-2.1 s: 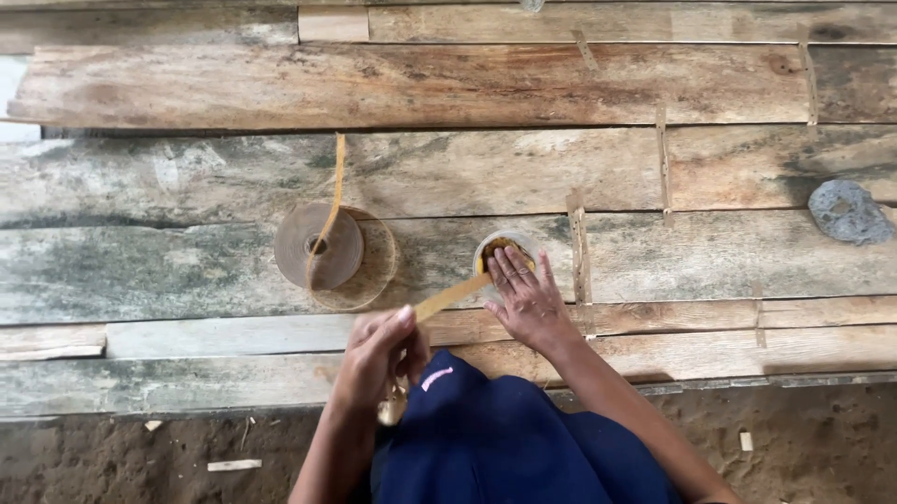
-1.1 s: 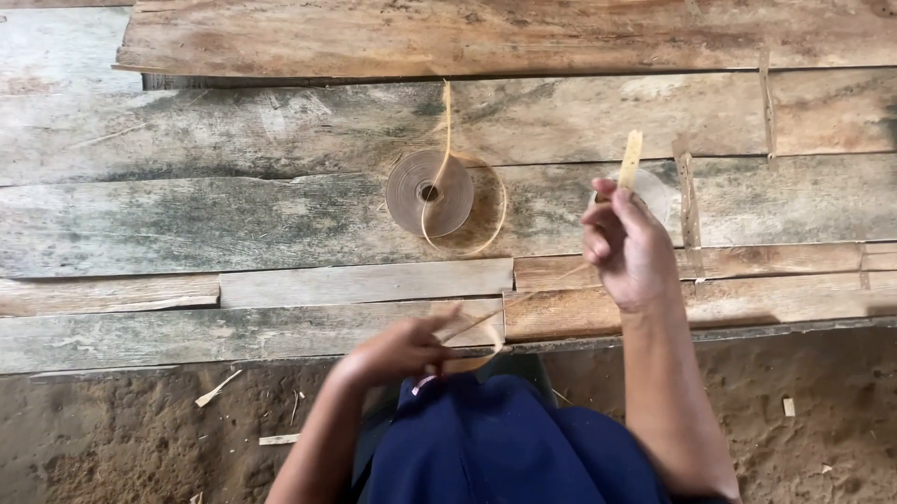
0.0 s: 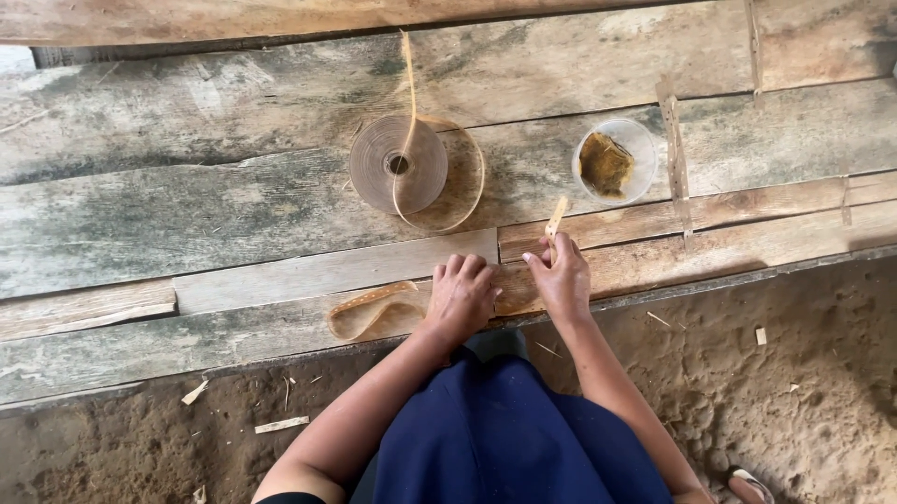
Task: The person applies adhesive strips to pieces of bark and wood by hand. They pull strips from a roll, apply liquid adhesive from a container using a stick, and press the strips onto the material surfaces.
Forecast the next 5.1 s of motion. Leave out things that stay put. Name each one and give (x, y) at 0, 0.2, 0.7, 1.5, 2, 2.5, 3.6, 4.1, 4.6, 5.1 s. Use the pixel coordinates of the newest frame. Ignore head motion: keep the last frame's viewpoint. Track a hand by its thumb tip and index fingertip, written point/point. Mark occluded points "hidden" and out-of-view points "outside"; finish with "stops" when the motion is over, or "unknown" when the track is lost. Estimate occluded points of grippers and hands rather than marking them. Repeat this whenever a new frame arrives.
perforated brown paper tape strip: (385, 311) (379, 313) (414, 335) (405, 347) (397, 357) (403, 360) stops
left hand: (494, 291)/(496, 274) (495, 292)/(495, 273) (494, 297)/(494, 272) (491, 300)/(443, 265) (475, 327)/(478, 302) (478, 330)/(486, 307) (489, 332)/(495, 305) (496, 328)/(495, 301) (514, 318)/(504, 288) (513, 317)/(507, 290)
right hand: (524, 259)/(541, 246) (524, 259)/(538, 253) (521, 284)/(515, 288) (506, 295)/(511, 307) (506, 306)/(511, 311) (507, 295)/(513, 308) (513, 299)/(520, 309) (515, 297)/(527, 310) (514, 301)/(524, 304) (520, 290)/(525, 295)

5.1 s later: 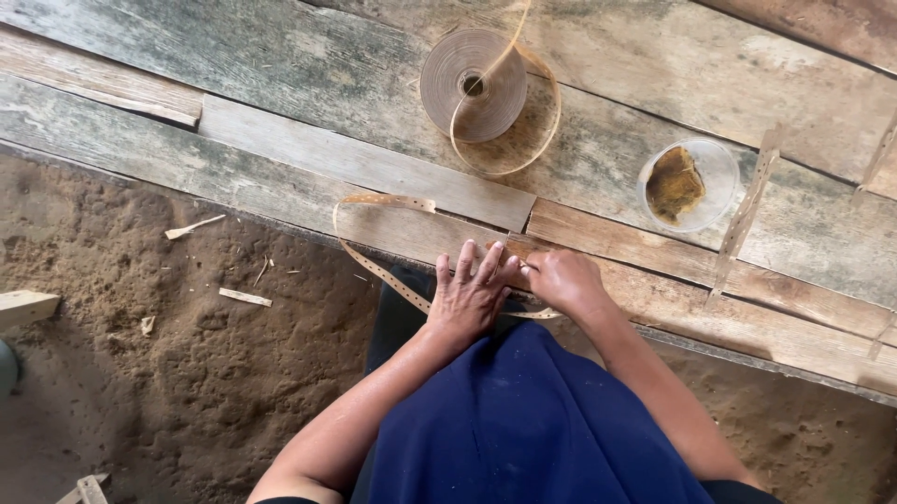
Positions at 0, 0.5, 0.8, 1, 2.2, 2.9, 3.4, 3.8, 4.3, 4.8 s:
perforated brown paper tape strip: (391, 281) (395, 274) (384, 274) (382, 273) (441, 267) (416, 248) (410, 251) (407, 250) (388, 252) (411, 245)
left hand: (509, 292)/(515, 264) (512, 294)/(517, 269) (498, 293)/(506, 261) (489, 280)/(495, 251) (482, 287)/(497, 269) (507, 287)/(516, 264) (468, 272)/(468, 264) (467, 270)/(466, 265) (461, 269)/(460, 263) (471, 287)/(464, 287)
right hand: (528, 269)/(530, 278) (533, 261)/(543, 260) (515, 261)/(542, 266) (515, 264)/(541, 265) (622, 225)/(608, 213) (548, 256)/(541, 236) (508, 255)/(517, 256) (522, 254)/(542, 260) (461, 191)/(477, 152) (461, 188)/(481, 149)

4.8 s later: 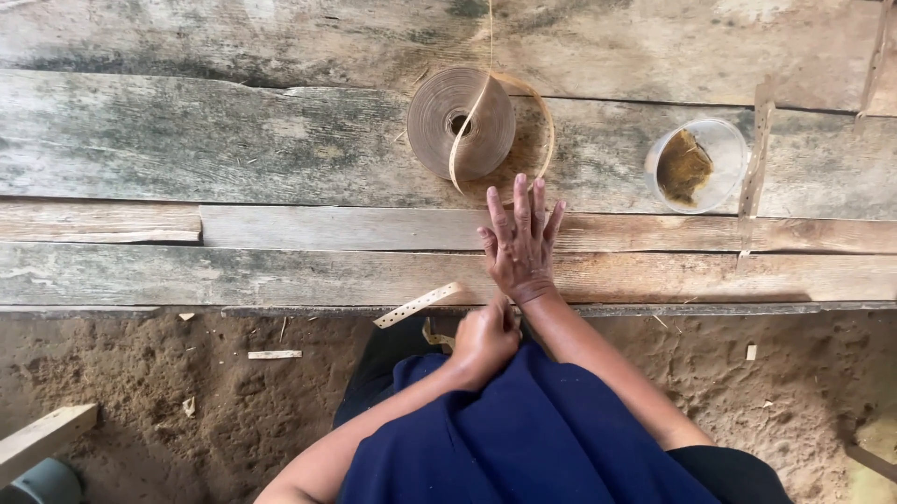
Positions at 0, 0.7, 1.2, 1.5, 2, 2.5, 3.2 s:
perforated brown paper tape strip: (442, 294) (445, 290) (435, 299) (536, 262) (554, 273) (556, 267) (547, 258)
left hand: (512, 321)/(505, 321) (499, 324)/(501, 303) (520, 305)/(530, 266) (533, 282)/(540, 220) (566, 255)/(568, 195) (560, 214)/(552, 206) (549, 214)/(550, 212)
right hand: (478, 229)/(488, 188) (486, 242)/(494, 202) (523, 217)/(525, 183) (562, 255)/(535, 238) (544, 280)/(543, 276) (556, 284)/(552, 285) (534, 269)/(546, 259)

